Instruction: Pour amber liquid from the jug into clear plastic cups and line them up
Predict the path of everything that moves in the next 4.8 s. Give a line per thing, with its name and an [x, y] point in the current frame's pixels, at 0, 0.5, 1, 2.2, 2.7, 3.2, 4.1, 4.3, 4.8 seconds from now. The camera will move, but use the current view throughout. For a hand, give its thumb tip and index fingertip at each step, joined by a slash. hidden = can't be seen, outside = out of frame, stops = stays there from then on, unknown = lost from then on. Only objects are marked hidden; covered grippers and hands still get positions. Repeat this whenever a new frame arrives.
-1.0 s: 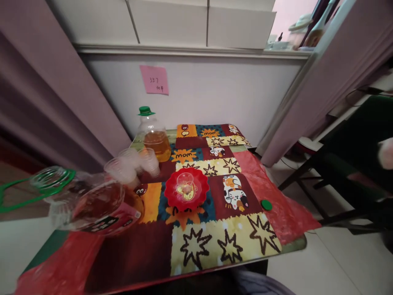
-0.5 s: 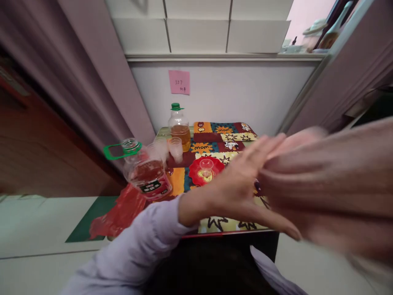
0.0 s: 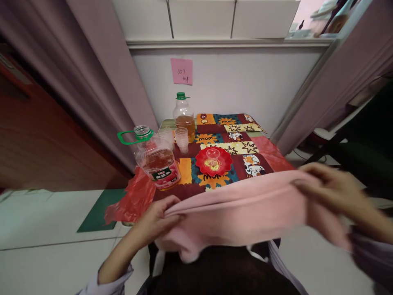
pink towel: [239, 213] [215, 205] [213, 207] [165, 176] [206, 203] [199, 200] [210, 224] [207, 232] [198, 230]
left hand: [184, 214]/[183, 212] [170, 215]/[166, 204] [159, 211]/[159, 206] unknown
right hand: [301, 190]/[299, 184] [259, 209]/[260, 193] [261, 202]/[260, 193] [175, 134]/[174, 129] [167, 218]/[165, 211] [188, 197]/[182, 187] unknown

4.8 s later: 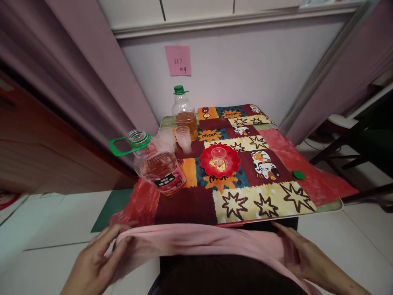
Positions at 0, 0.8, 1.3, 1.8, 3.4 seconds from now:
pink towel: [209, 241] [220, 211] [228, 207] [225, 207] [201, 185]
open jug with pink label and green handle: [158, 166] [158, 166] [158, 166] [158, 166] [152, 158]
left hand: [130, 237]/[128, 236] [162, 198]/[162, 200] [194, 231]/[200, 221] unknown
right hand: [283, 260]/[270, 233] [277, 174]/[279, 177] [266, 243]/[252, 232] [263, 239]/[253, 230] [141, 177]/[160, 127]

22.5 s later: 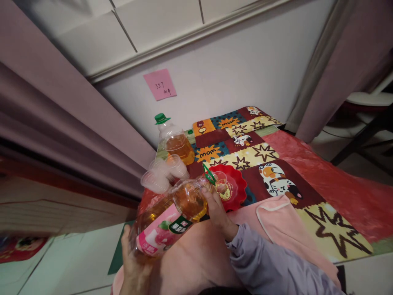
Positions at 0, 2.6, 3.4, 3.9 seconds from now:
right hand: [202, 186]/[195, 181] [203, 185]/[194, 182] [197, 197]/[193, 187] [191, 211]/[188, 196]

